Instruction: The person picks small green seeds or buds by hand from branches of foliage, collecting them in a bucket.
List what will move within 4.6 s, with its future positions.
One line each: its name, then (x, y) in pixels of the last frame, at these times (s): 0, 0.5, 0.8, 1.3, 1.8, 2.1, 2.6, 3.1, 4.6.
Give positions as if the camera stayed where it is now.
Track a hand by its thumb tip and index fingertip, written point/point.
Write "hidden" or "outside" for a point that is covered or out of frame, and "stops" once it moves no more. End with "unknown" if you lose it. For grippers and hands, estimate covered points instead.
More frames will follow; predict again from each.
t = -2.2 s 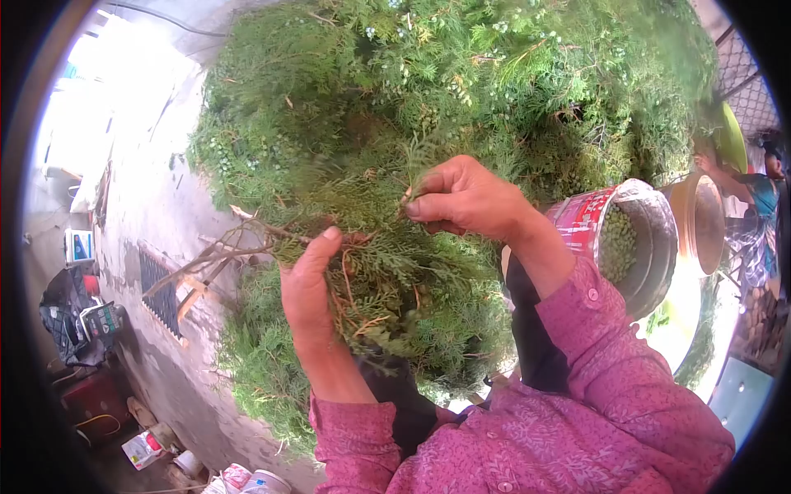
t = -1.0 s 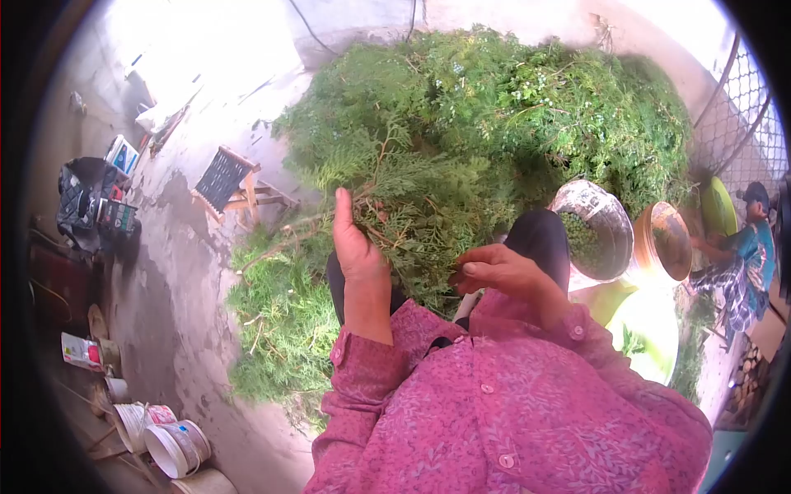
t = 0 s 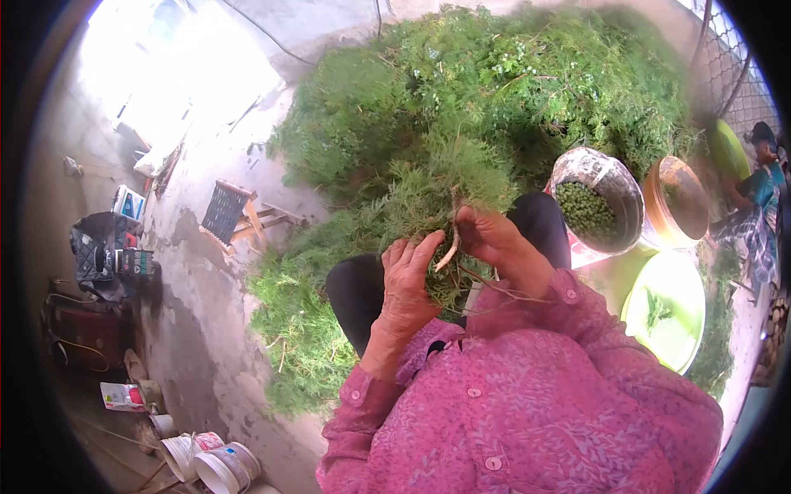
large forked cypress branch: (442, 210) (439, 212) (459, 190) (441, 199) hidden hidden hidden hidden hidden
leafy cypress sprig with long thin stem: hidden hidden (350, 245) (331, 260) (329, 270) (343, 278) (355, 282) (354, 283) (368, 298)
left hand: (448, 277)/(441, 232) (423, 243)/(410, 233) (368, 259)/(358, 244) (316, 257)/(324, 260) (323, 256)/(333, 274) (333, 273)/(345, 293) (346, 274)/(360, 296) (352, 280)/(364, 300) (381, 289)/(388, 310)
right hand: (456, 207)/(443, 208) (447, 228)/(442, 221) (467, 199)/(456, 185) (460, 222)/(452, 213) (435, 233)/(431, 233) (439, 231)/(432, 227) (424, 275)/(418, 251) (464, 228)/(462, 221) (578, 179)/(589, 165)

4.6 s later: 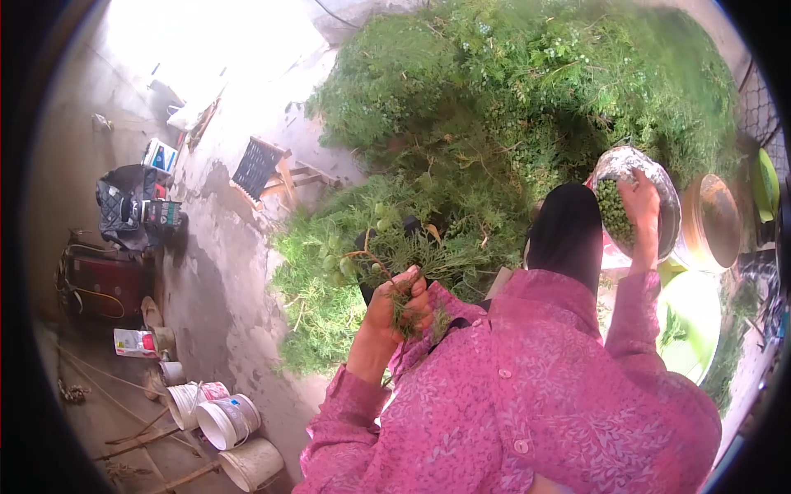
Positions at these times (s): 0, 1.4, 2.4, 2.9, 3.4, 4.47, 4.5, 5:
leafy cypress sprig with long thin stem: (393, 272) (391, 272) (394, 251) (400, 272) (401, 271) (411, 279) (411, 279) (423, 280)
left hand: (407, 264)/(412, 287) (389, 263)/(395, 281) (377, 271)/(388, 276) (388, 269)/(382, 245) (383, 257)/(392, 259) (409, 277)/(422, 273) (409, 277)/(422, 273) (417, 272)/(426, 274)
right hand: (622, 179)/(635, 167) (626, 169)/(634, 158) (413, 254)/(411, 249) (394, 276)/(391, 260) (433, 267)/(423, 259) (420, 256)/(420, 236) (421, 256)/(421, 238) (435, 234)/(434, 236)

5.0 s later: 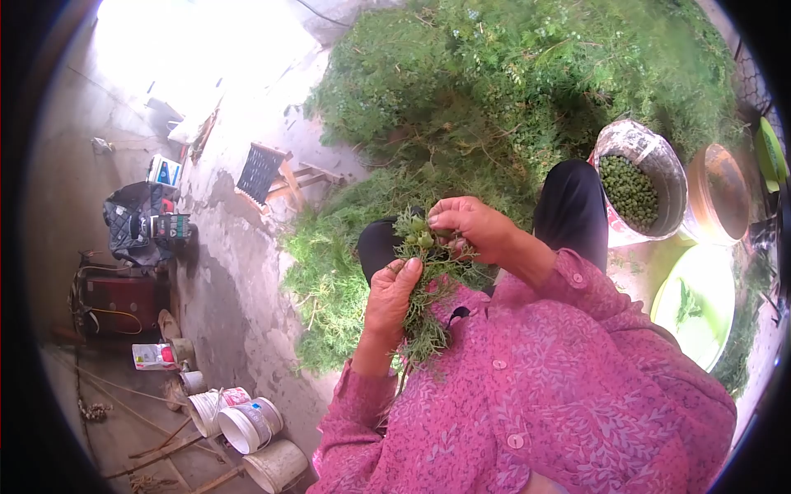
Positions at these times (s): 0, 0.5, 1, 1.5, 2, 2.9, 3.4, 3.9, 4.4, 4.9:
leafy cypress sprig with long thin stem: (424, 267) (412, 269) (409, 273) (418, 270) (417, 272) (433, 268) (440, 271) (437, 284) (446, 293) (248, 311)
left hand: (417, 259)/(425, 261) (404, 258)/(415, 262) (403, 268)/(415, 270) (416, 269)/(424, 268) (417, 270)/(426, 273) (436, 263)/(446, 269) (437, 260)/(424, 271) (433, 275)/(424, 279) (446, 283)/(437, 292) (246, 304)/(241, 307)
right hand: (433, 220)/(432, 222) (419, 239)/(425, 234) (461, 176)/(452, 175) (445, 200)/(448, 212) (425, 239)/(418, 229) (452, 191)/(458, 192) (621, 157)/(635, 137) (457, 261)/(452, 242) (488, 165)/(488, 161) (637, 155)/(645, 155)

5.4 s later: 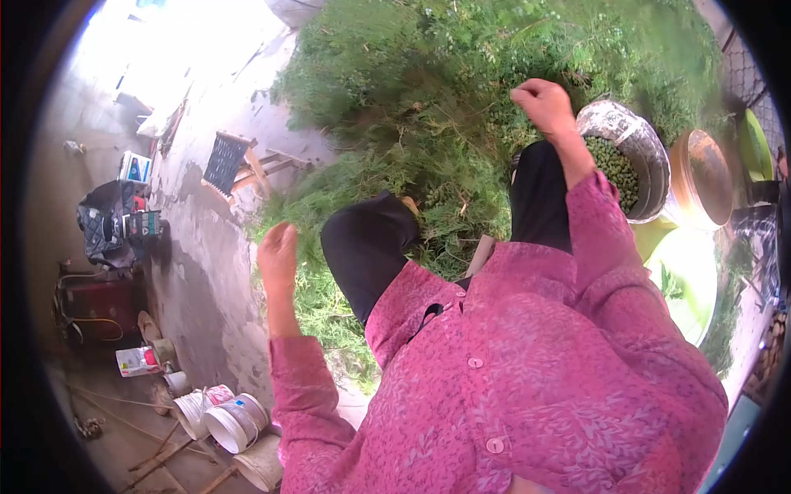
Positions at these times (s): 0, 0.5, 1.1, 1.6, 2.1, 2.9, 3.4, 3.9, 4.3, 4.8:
small cypress sprig with green cones: hidden (469, 178) (434, 155) (409, 157) (431, 146) (443, 101) (425, 172) (419, 181) (389, 198) (382, 209)
left hand: (293, 228)/(286, 224) (477, 212)/(467, 200) (389, 161)/(390, 158) (385, 233)/(390, 213) (479, 207)/(465, 183) (400, 144)/(412, 125) (389, 215)/(401, 195) (411, 234)/(422, 224) (403, 214)/(418, 215) (387, 222)/(396, 227)
right hand: (513, 92)/(517, 92) (493, 95)/(498, 100) (471, 126)/(475, 137) (392, 167)/(383, 169) (416, 231)/(406, 210) (448, 228)/(453, 224) (437, 200)/(425, 200) (427, 198)/(415, 199) (414, 214)/(408, 212) (436, 198)/(433, 193)

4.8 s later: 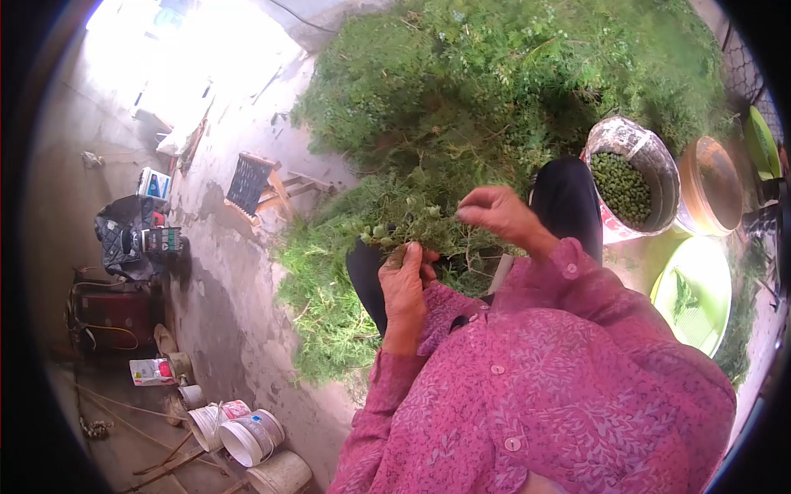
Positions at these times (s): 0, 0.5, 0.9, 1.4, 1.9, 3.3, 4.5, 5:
small cypress sprig with green cones: (410, 231) (421, 241) (421, 245) (421, 255) (424, 258) (440, 262) (445, 250) (439, 258)
left hand: (415, 243)/(423, 248) (425, 257)/(434, 264) (417, 256)/(421, 266) (414, 266)/(412, 274) (417, 268)/(417, 279) (431, 280)/(437, 276) (441, 277)/(448, 268) (431, 286)/(430, 279)
right hand: (460, 220)/(457, 216) (454, 241)/(448, 217) (465, 237)/(461, 225) (458, 209)/(448, 214) (449, 229)/(453, 225) (450, 242)/(455, 230) (451, 227)/(450, 199) (481, 184)/(478, 173)

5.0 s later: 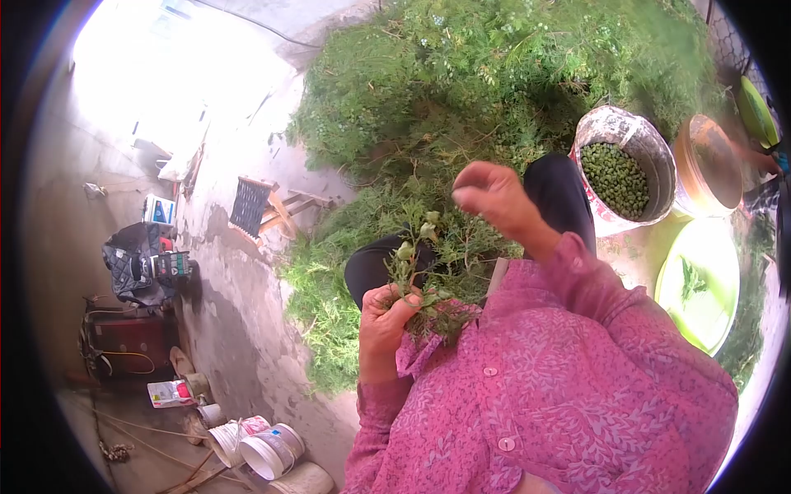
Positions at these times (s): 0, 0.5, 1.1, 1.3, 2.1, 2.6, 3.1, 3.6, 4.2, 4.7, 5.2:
small cypress sprig with green cones: (423, 272) (422, 272) (418, 274) (408, 282) (428, 276) (439, 263) (438, 253) (443, 262) (442, 256) (397, 257) (410, 251)
left hand: (417, 300)/(415, 293) (418, 300)/(417, 294) (413, 299)/(418, 298) (406, 298)/(411, 300) (422, 288)/(420, 296) (432, 276)/(420, 288) (430, 274)/(417, 286) (436, 279)/(425, 283) (433, 272)/(420, 277) (383, 261)/(388, 269) (408, 256)/(414, 259)
right hand: (459, 195)/(456, 185) (431, 223)/(421, 214) (439, 215)/(437, 209) (471, 170)/(467, 165) (459, 174)/(468, 179) (432, 243)/(439, 246) (609, 131)/(618, 104) (435, 234)/(441, 226) (430, 245)/(435, 248) (597, 133)/(598, 124) (440, 246)/(437, 237)

